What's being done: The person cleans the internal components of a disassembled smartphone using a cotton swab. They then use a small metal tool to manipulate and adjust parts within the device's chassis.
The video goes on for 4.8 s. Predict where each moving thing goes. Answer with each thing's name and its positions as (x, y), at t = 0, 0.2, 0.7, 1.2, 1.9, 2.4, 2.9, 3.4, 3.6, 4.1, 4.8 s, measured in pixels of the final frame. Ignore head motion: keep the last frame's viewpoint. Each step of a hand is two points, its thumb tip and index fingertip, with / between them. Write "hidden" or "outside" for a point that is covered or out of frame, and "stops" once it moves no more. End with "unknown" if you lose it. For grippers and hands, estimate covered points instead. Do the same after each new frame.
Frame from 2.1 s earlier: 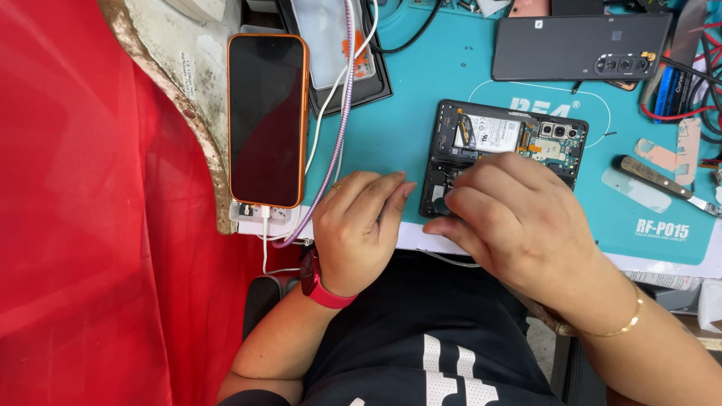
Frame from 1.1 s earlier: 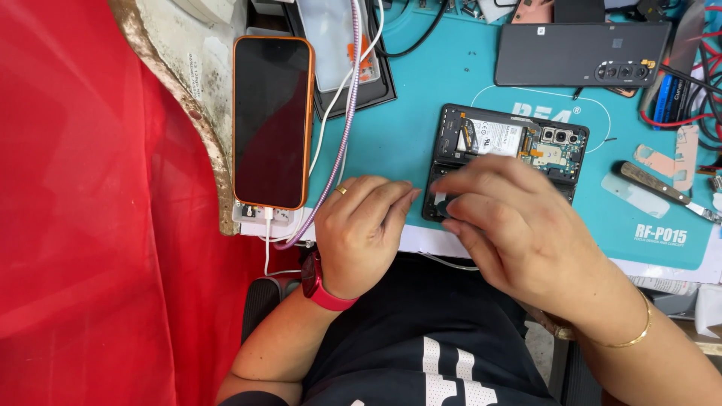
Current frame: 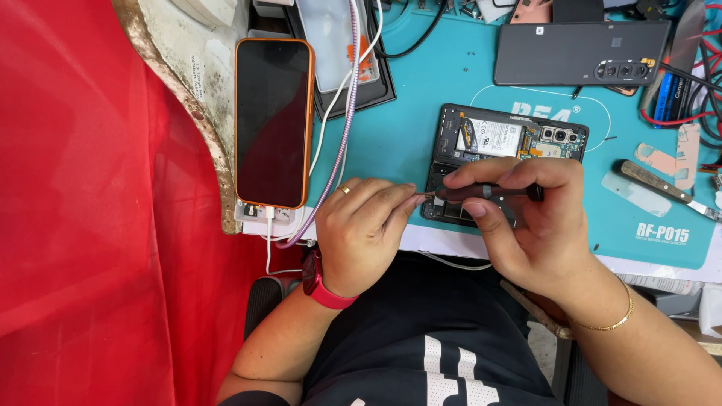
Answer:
black precision screwdriver: (485, 193) (488, 195) (483, 194) (487, 181) (458, 177) (458, 179) (505, 184) (489, 192) (487, 193) (498, 189) (639, 228)
left hand: (420, 191)/(412, 192) (418, 191)/(411, 192) (417, 190)/(411, 190) (408, 186)/(404, 183) (407, 189)/(401, 183) (409, 189)/(401, 190) (419, 189)/(405, 199) (427, 195)/(408, 206) (426, 195)/(408, 206) (439, 205)/(413, 187) (527, 260)/(542, 218)
right hand: (477, 203)/(516, 189) (479, 204)/(518, 190) (475, 205)/(513, 191) (478, 187)/(497, 160) (435, 193)/(464, 157) (449, 187)/(456, 169) (494, 196)/(538, 180) (482, 204)/(518, 189) (478, 206)/(515, 189) (490, 202)/(529, 184) (617, 235)/(671, 214)

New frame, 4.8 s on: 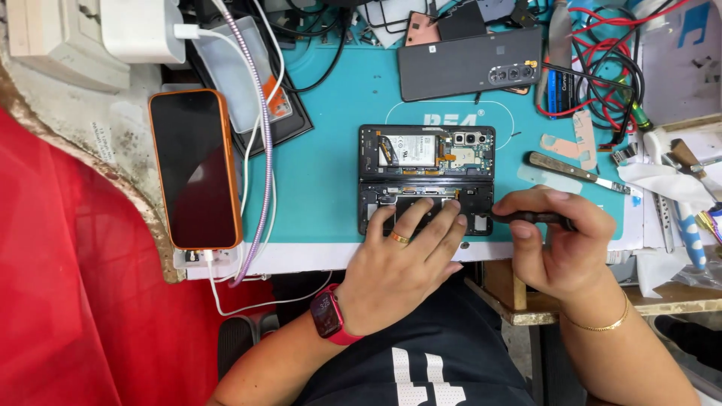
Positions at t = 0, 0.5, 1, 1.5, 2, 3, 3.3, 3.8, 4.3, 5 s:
black precision screwdriver: (535, 218) (520, 217) (521, 216) (515, 215) (539, 154) (509, 153) (503, 198) (506, 201) (502, 202) (539, 195)
left hand: (459, 260)/(462, 220) (461, 259)/(461, 222) (462, 260)/(463, 221) (461, 261)/(462, 222) (459, 263)/(461, 224) (408, 216)/(405, 194) (436, 220)/(425, 196) (428, 217)/(421, 217) (428, 217)/(421, 217) (428, 220)/(427, 226)
right hand: (521, 226)/(554, 202) (522, 223)/(517, 201) (502, 238)/(533, 205) (504, 236)/(521, 205) (532, 163)/(568, 160) (524, 158)/(542, 136) (520, 201)/(530, 185) (523, 205)/(539, 189) (519, 208)/(533, 192) (538, 202)/(567, 174)

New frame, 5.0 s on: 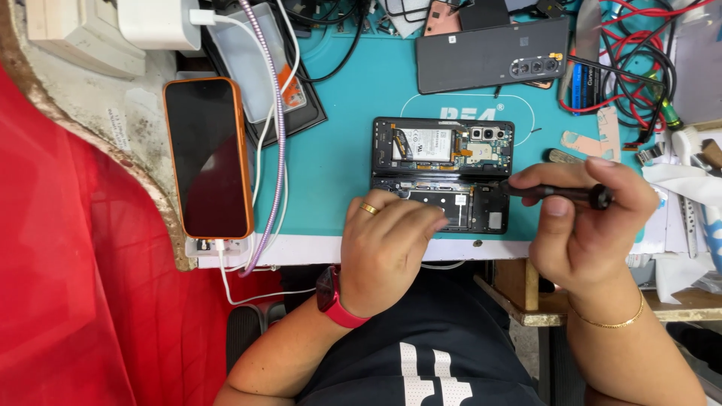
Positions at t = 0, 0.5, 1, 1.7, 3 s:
black precision screwdriver: (558, 194) (540, 191) (535, 186) (535, 186) (539, 205)
left hand: (441, 216)/(439, 222) (450, 224)/(447, 228) (447, 220)/(440, 220) (446, 216)/(440, 213) (455, 216)/(446, 216)
right hand: (557, 201)/(590, 172) (545, 197)/(551, 170) (522, 189)/(535, 169) (525, 192)/(536, 183) (532, 217)/(575, 201)

